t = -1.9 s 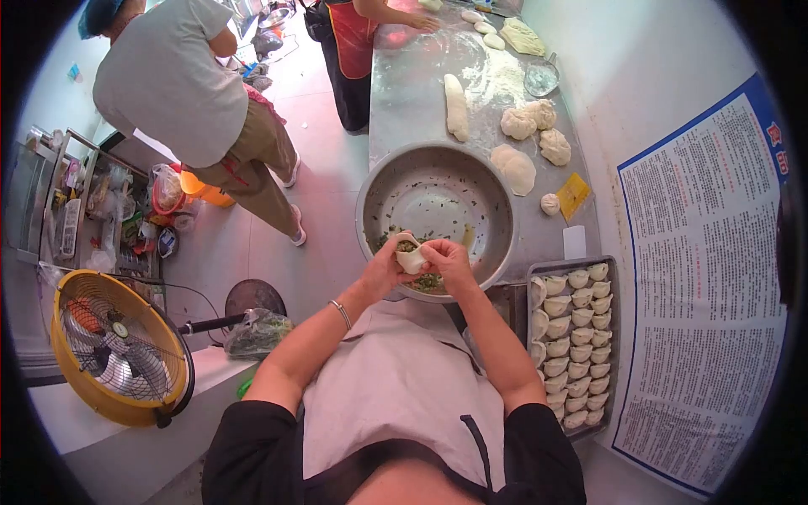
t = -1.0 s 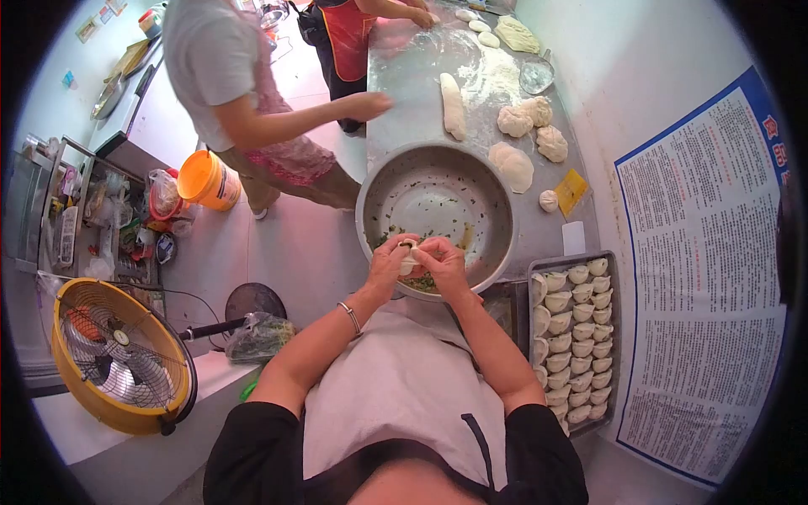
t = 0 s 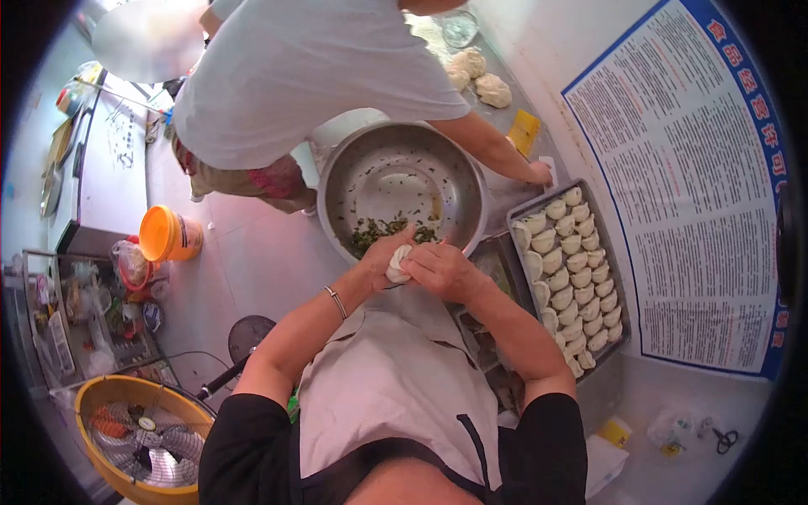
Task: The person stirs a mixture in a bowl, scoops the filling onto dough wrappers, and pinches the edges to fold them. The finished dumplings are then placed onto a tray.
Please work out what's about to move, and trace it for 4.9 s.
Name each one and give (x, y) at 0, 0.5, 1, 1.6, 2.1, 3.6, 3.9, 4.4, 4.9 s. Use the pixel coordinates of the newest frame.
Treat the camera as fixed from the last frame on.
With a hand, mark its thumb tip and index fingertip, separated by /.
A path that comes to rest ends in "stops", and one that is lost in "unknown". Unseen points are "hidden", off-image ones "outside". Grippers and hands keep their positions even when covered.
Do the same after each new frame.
pleated dough bun: (399, 264) (505, 189) (505, 165) (505, 146) stops
dough wrapper / bun: (465, 127) (465, 127) (465, 127) (470, 109) (329, 213) (358, 220) (374, 216) (340, 222) (361, 228)
wooden spatula: (443, 255) (443, 255) (443, 255) (443, 255) (418, 239) (402, 218) (391, 221) (406, 241) (387, 222)
left hand: (403, 225)/(416, 248) (444, 174)/(456, 186) (426, 166)/(433, 171) (414, 151)/(430, 153) (326, 211)/(322, 198) (330, 210)/(349, 198) (341, 212)/(365, 196) (310, 214)/(333, 199) (331, 219)/(356, 205)
right hand: (410, 279)/(408, 267) (501, 197)/(506, 170) (486, 145)/(490, 126) (477, 118)/(469, 110) (438, 244)/(443, 238) (422, 232)/(408, 214) (430, 245)/(408, 223) (434, 246)/(417, 238) (428, 248)/(411, 231)

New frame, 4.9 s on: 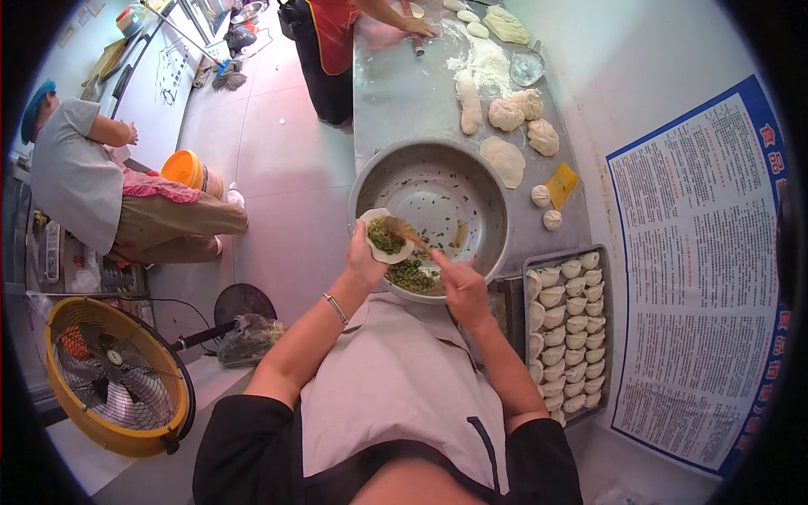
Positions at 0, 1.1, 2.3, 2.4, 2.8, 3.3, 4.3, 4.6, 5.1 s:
dough wrapper / bun: (386, 236) (399, 251) (403, 255) (406, 256) (407, 266) (410, 261) (405, 264) (397, 259) (397, 254)
wooden spatula: (414, 239) hidden (445, 217) stops
left hand: (360, 220)/(387, 212) (400, 238)/(411, 232) (392, 236)/(408, 231) (398, 239)/(412, 236) (412, 257)/(423, 257) (405, 251)/(416, 244) (399, 242)/(413, 240) (385, 235)/(407, 237) (382, 233)/(401, 234)
right hand: (446, 274)/(435, 255) (424, 246)/(419, 238) (424, 252)/(426, 246) (423, 252)/(425, 246) (417, 264)/(415, 253) (418, 260)/(420, 252) (414, 252)/(413, 247) (405, 254)/(407, 252) (405, 258)/(403, 240)

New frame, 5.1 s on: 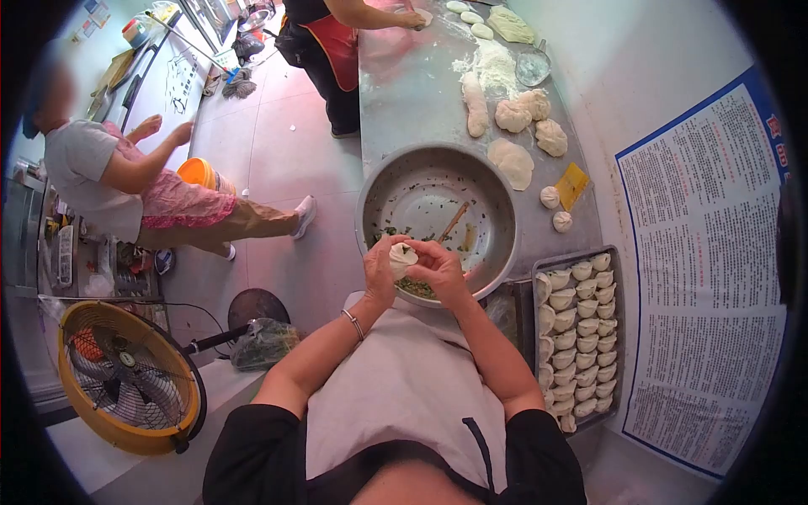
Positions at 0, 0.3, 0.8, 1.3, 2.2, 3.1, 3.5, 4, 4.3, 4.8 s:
dough wrapper / bun: (403, 259) (408, 265) (432, 262) (541, 211) stops
dough wrapper / bun: (513, 165) (513, 165) (513, 165) (513, 165) (514, 167) (331, 254) (362, 278) (363, 276) (367, 289) (377, 288)
wooden spatula: (452, 222) (452, 222) (452, 222) (452, 222) (452, 222) (440, 245) (431, 221) (435, 232) (421, 267) (409, 285)
left hand: (386, 238)/(406, 238) (402, 232)/(424, 250) (423, 210)/(454, 231) (470, 200)/(474, 203) (443, 198)/(445, 202) (331, 249)/(328, 235) (354, 275)/(360, 263) (356, 273)/(365, 261) (360, 282)/(367, 275) (358, 269)/(376, 265)
right hand: (410, 263)/(408, 244) (415, 272)/(415, 257) (435, 281)/(440, 239) (537, 215)/(548, 197) (517, 174)/(517, 168) (457, 220)/(456, 216) (466, 231)/(453, 218) (467, 255)/(451, 234) (453, 293)/(439, 271) (434, 321)/(427, 302)

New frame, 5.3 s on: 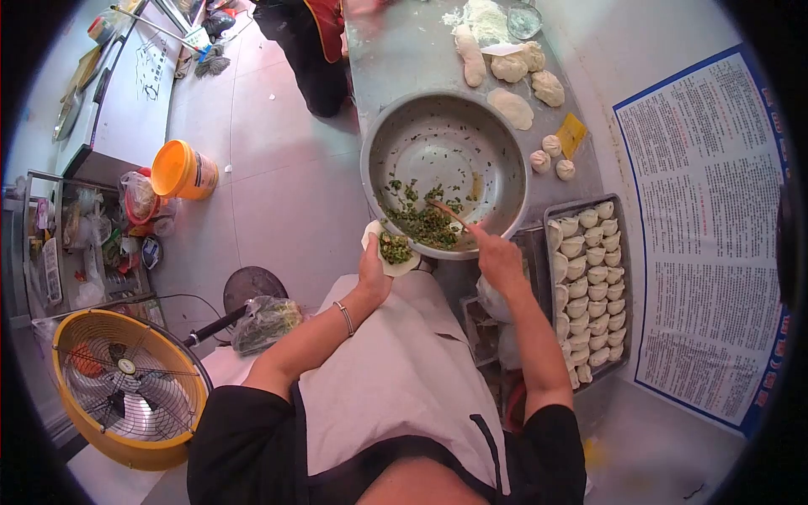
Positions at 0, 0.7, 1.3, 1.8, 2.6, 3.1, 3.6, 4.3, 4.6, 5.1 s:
dough wrapper / bun: (393, 249) (393, 247) (376, 242) (405, 210) (444, 215) (443, 218) (438, 226) (432, 224) (431, 211) (435, 222)
wooden spatula: (454, 217) (419, 252) (401, 257) (463, 216) (469, 257) stops
left hand: (371, 233)/(392, 225) (373, 232)/(394, 224) (354, 226)/(377, 217) (384, 188)/(409, 185) (440, 201)/(451, 195) (447, 205)/(453, 198) (441, 199)/(455, 207) (429, 210)/(438, 206) (416, 201)/(427, 192) (427, 208)/(436, 203)
right hand: (483, 246)/(470, 228) (451, 293)/(443, 271) (439, 295)/(426, 275) (492, 252)/(484, 229) (466, 211)/(461, 202) (460, 208)/(457, 197) (454, 210)/(450, 204) (439, 218)/(436, 208) (442, 211)/(441, 206) (439, 218)/(437, 208)

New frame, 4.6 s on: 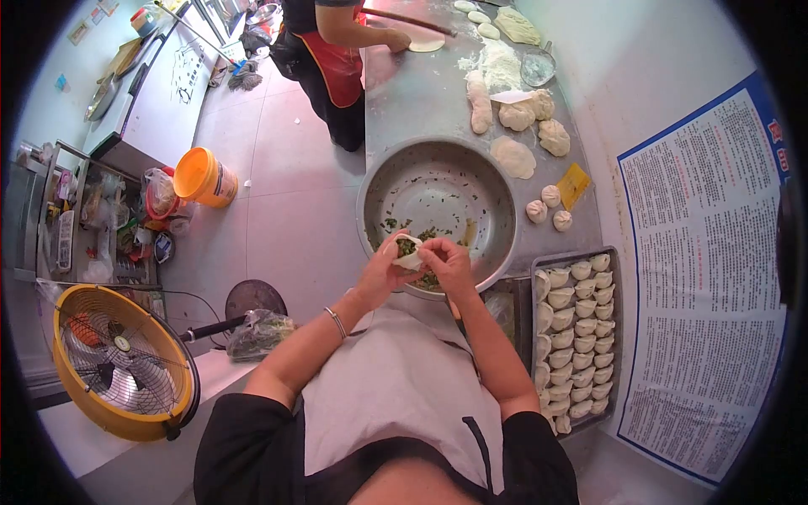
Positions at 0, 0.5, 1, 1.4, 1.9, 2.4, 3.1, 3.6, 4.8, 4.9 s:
dough wrapper / bun: (408, 252) (409, 263) (404, 258) (407, 270) (406, 268) (407, 256) (467, 252) (532, 188) stops
round dough wrapper: (513, 157) (513, 157) (513, 157) (513, 157) (513, 157) (513, 157) (513, 157) (513, 157) (516, 136) (485, 147)
left hand: (396, 242)/(410, 234) (406, 249)/(418, 246) (400, 246)/(409, 235) (409, 260)/(425, 254) (414, 247)/(427, 239) (392, 235)/(407, 232) (451, 204)/(476, 221) (451, 184)/(459, 186) (413, 185)/(415, 181) (407, 165)/(426, 164)
right hand: (421, 253)/(421, 248) (415, 260)/(414, 250) (412, 254)/(414, 249) (411, 261)/(410, 254) (415, 255)/(414, 250) (417, 262)/(415, 243) (465, 272)/(471, 228) (528, 191)/(535, 174) (522, 129)/(522, 119) (494, 137)/(490, 127)

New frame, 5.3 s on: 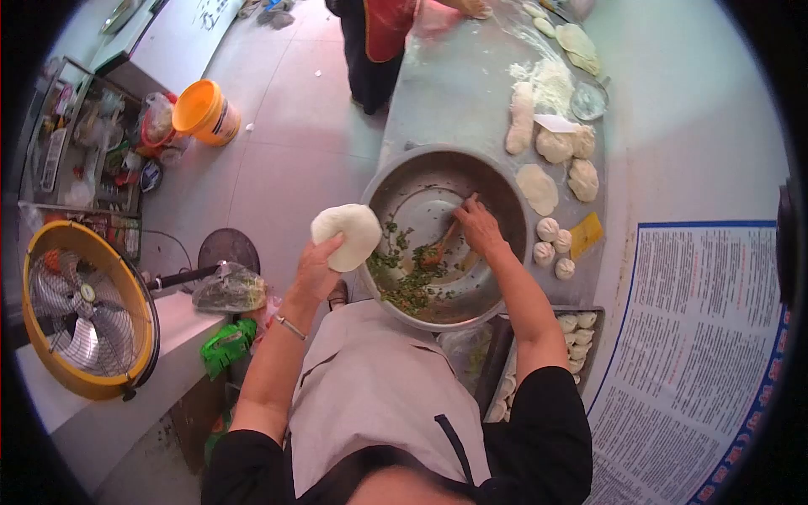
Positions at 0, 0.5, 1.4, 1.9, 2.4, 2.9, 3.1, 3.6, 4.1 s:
round dough wrapper: (346, 236) (323, 261) (358, 295) (360, 302) (368, 303) (372, 304) (368, 304) (363, 292) (362, 297)
wooden spatula: (446, 240) (438, 228) (437, 308) (418, 281) (414, 299) (399, 307) (383, 315) (405, 297) (383, 311)
left hand: (339, 232)/(347, 217) (310, 255)/(322, 242) (350, 288)/(356, 276) (352, 295)/(359, 282) (356, 287)/(369, 278) (354, 287)/(376, 278) (351, 284)/(375, 276) (348, 273)/(373, 267) (344, 280)/(370, 274)
right hand: (463, 222)/(459, 214) (470, 253)/(462, 241) (448, 349)/(453, 336) (429, 319)/(434, 302) (430, 331)/(428, 308) (413, 362)/(415, 343) (409, 365)/(404, 346) (420, 325)/(417, 308) (402, 359)/(398, 340)

